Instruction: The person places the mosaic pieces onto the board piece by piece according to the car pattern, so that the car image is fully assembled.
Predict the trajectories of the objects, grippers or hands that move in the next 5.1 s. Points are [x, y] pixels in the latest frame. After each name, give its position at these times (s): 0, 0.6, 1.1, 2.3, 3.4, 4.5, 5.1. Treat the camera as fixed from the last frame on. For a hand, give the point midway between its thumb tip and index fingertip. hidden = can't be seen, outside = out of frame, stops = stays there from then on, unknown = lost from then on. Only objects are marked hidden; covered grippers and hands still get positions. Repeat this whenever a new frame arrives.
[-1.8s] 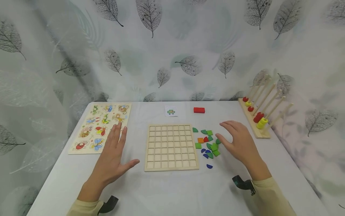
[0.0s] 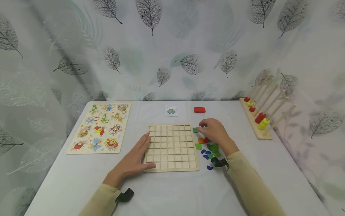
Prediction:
dark green quarter-circle tile: [195, 130] [195, 130] [195, 129] [193, 127] [183, 129] [170, 131] [165, 135]
right hand: [199, 128] [196, 131] [196, 131] [195, 128] [185, 131] [171, 132] [167, 135]

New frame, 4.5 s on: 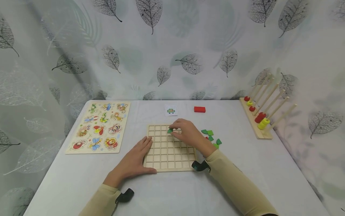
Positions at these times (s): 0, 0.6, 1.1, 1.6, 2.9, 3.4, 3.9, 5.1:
dark green quarter-circle tile: [170, 131] [165, 134] [165, 135] [165, 137] stops
right hand: [171, 132] [167, 135] [166, 136] [166, 137] [166, 139] [168, 137] [176, 133] [201, 126]

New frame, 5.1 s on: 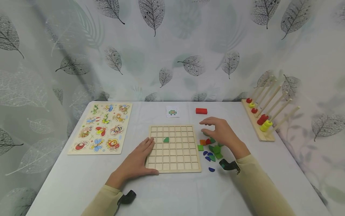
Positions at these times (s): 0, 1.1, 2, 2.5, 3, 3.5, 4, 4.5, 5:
light green square tile: [212, 134] [212, 134] [212, 135] [212, 134] [212, 133] [209, 131] [203, 130] [199, 131] [195, 129]
right hand: [202, 128] [215, 129] [213, 135] [213, 135] [213, 133] [210, 131] [205, 131] [200, 132] [196, 131]

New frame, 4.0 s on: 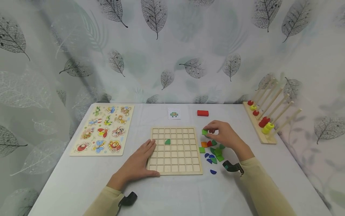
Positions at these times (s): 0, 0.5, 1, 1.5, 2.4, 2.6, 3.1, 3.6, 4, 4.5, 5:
light green square tile: [205, 132] [200, 132] [196, 131] [191, 132] [181, 133] [180, 134] [177, 135] [175, 137] [174, 139] stops
right hand: [206, 133] [202, 134] [198, 133] [192, 133] [183, 135] [181, 135] [178, 137] [176, 139] [175, 140] stops

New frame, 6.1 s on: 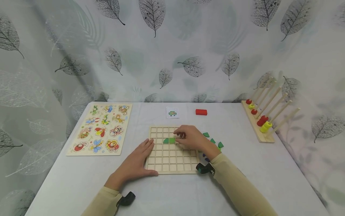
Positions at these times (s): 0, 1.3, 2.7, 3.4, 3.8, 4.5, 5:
right hand: [176, 137] [196, 127] [208, 132] stops

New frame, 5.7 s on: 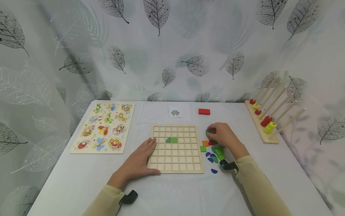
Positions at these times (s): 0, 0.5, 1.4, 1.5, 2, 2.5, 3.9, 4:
dark green quarter-circle tile: [208, 132] [205, 130] [196, 131] [196, 131] [192, 132] [187, 132] [180, 139] [180, 139]
right hand: [209, 133] [206, 132] [197, 133] [196, 133] [193, 134] [188, 134] [181, 141] [180, 141]

